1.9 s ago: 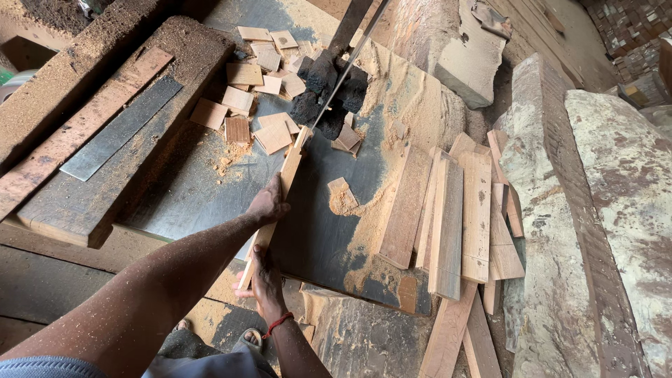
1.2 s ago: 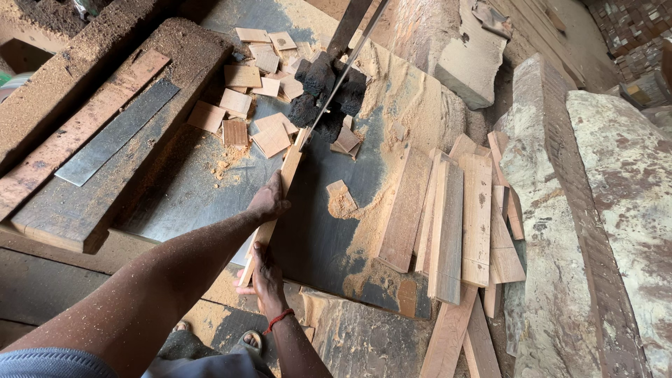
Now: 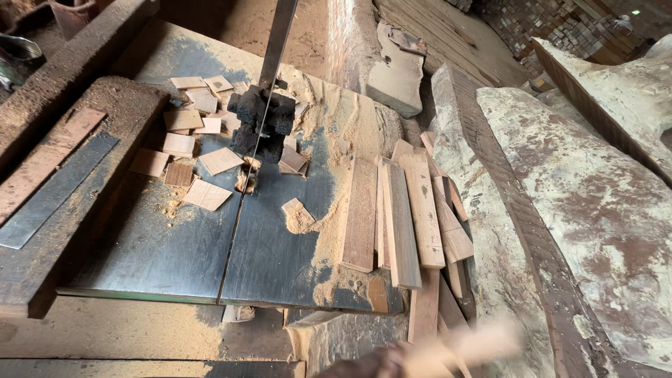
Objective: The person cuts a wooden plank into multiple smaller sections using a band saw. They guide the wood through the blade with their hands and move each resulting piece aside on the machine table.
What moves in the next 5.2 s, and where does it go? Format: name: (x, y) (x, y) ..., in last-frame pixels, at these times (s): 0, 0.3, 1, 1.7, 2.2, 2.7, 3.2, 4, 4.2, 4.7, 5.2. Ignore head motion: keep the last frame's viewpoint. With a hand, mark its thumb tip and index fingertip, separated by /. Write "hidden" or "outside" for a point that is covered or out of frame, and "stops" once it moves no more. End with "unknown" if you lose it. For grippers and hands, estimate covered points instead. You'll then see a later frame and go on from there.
notched wooden plank: (462, 349) (437, 336) (318, 43) (283, 46) stops
pinkish wooden plank: (360, 213) (360, 213) (360, 213) (351, 218) (332, 251) (236, 300) (215, 291) (212, 269) stops
left hand: (301, 344)/(302, 320) (309, 363)/(315, 340) (216, 350)/(219, 338) (214, 350)/(215, 336) (235, 333)/(235, 319) (240, 291)/(214, 266) (226, 266)/(209, 234) (229, 245)/(210, 215) (227, 242)/(208, 209) stops
right hand: (345, 249)/(353, 244) (351, 197)/(361, 188) (329, 258)/(357, 240) (329, 259)/(368, 249) (330, 321)/(322, 307) (238, 366)/(237, 347) (208, 353)/(209, 342) (195, 325)/(201, 318) (197, 322)/(203, 316) stops

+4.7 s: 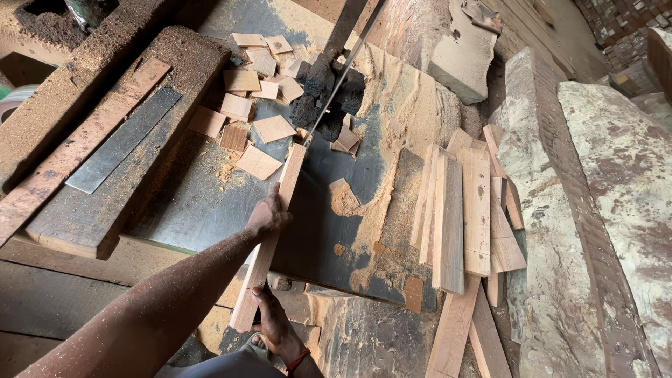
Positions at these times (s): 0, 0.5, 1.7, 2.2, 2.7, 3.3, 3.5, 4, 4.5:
pinkish wooden plank: (269, 237) (268, 238) (268, 230) (268, 229) (269, 224) (269, 222) stops
left hand: (288, 217)/(272, 182) (287, 218)/(271, 182) (288, 212)/(273, 177) (288, 210)/(273, 175) (288, 206)/(274, 172) (291, 204)/(276, 169) (291, 203)/(276, 168) (290, 202)/(277, 168) (292, 197)/(279, 164)
right hand: (258, 290)/(257, 282) (257, 289)/(255, 285) (258, 285)/(255, 277) (259, 281)/(255, 275) (260, 276)/(255, 273) (263, 271)/(260, 269) (262, 270)/(257, 267) (265, 268)/(259, 264) (265, 264)/(263, 260)

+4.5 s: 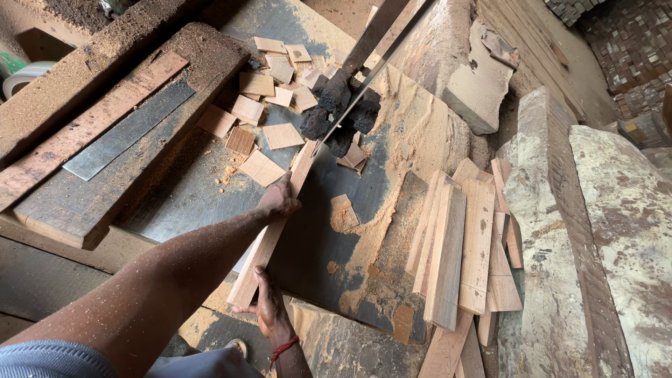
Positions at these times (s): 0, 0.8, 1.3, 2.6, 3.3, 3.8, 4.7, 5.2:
pinkish wooden plank: (273, 226) (273, 221) (266, 247) (257, 268) (261, 253) (260, 248) (263, 243) (263, 241)
left hand: (296, 205)/(286, 169) (294, 198)/(286, 164) (291, 225)/(275, 190) (282, 241)/(267, 210) (285, 231)/(273, 197) (281, 228)/(282, 214) (280, 226)/(283, 225) (291, 220)/(278, 190)
right hand: (261, 272)/(259, 266) (263, 263)/(259, 257) (259, 301)/(256, 291) (242, 322)/(243, 314) (248, 303)/(246, 296) (247, 298)/(243, 294) (248, 291)/(247, 284) (248, 290)/(245, 285)

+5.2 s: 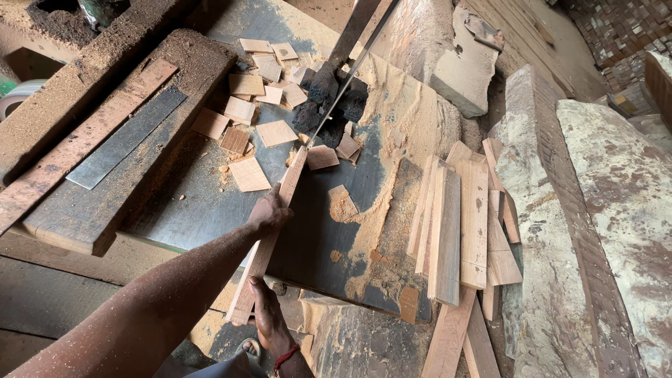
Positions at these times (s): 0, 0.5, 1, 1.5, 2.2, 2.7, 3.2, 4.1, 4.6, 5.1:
pinkish wooden plank: (268, 235) (268, 233) (268, 232) (269, 230) (271, 229) (272, 225) (273, 225) (271, 265) (274, 247) (277, 241)
left hand: (294, 214)/(279, 186) (289, 214)/(274, 183) (291, 210)/(275, 180) (291, 209)/(277, 179) (294, 207)/(281, 179) (294, 204)/(282, 177) (296, 202)/(285, 178) (292, 241)/(287, 211) (296, 223)/(277, 194) (299, 216)/(281, 189)
right hand: (257, 281)/(253, 279) (257, 278)/(252, 275) (258, 276)/(254, 273) (259, 274)/(255, 273) (261, 272)/(259, 271) (263, 269)/(261, 267) (262, 267)/(263, 265) (262, 307)/(258, 307) (271, 294)/(266, 291) (273, 288)/(270, 286)

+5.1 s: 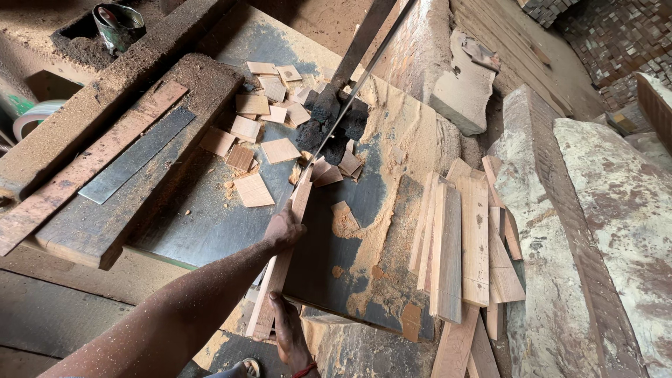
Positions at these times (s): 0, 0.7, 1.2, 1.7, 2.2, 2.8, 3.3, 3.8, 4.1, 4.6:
pinkish wooden plank: (280, 252) (281, 250) (281, 246) (277, 268) (321, 240) (283, 278) (287, 292) (272, 284) (277, 284) (277, 279)
left hand: (301, 227)/(284, 201) (303, 223)/(287, 195) (303, 217)/(292, 200) (291, 243)/(289, 242) (299, 265)/(288, 250) (279, 273)/(291, 291) (307, 312)/(282, 268) (266, 279)/(273, 276) (275, 270)/(278, 270) (298, 270)/(271, 236)
right hand: (276, 299)/(273, 298) (277, 291)/(276, 291) (279, 283)/(277, 280) (272, 311)/(265, 308) (334, 264)/(327, 266) (311, 327)/(289, 311) (291, 343)/(256, 344) (289, 334)/(332, 305) (304, 350)/(332, 312) (259, 359)/(278, 338)

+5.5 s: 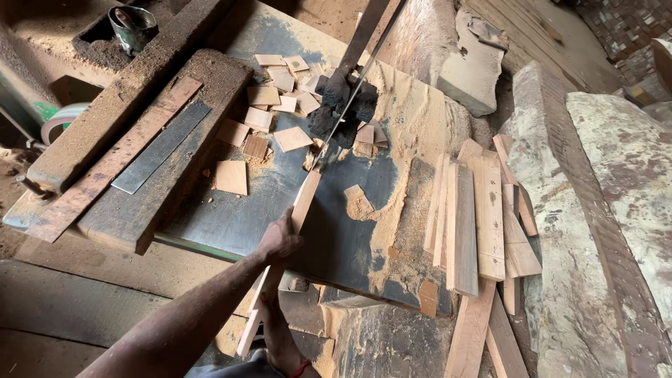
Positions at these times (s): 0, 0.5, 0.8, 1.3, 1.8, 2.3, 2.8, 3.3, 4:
pinkish wooden plank: (280, 260) (285, 243) (286, 239) (287, 236) (286, 234) (287, 232) (287, 231) stops
left hand: (296, 239)/(288, 210) (302, 223)/(286, 194) (303, 218)/(286, 190) (304, 213)/(288, 187) (304, 213)/(288, 184) (308, 211)/(288, 183) (305, 211)/(290, 183) (305, 208)/(291, 181) (307, 205)/(294, 178)
right hand: (264, 297)/(271, 287) (272, 279)/(274, 273) (275, 273)/(276, 273) (275, 268)/(277, 265) (275, 266)/(274, 268) (277, 263)/(277, 262) (278, 261)/(276, 266) (279, 261)/(274, 262) (279, 255)/(279, 256)

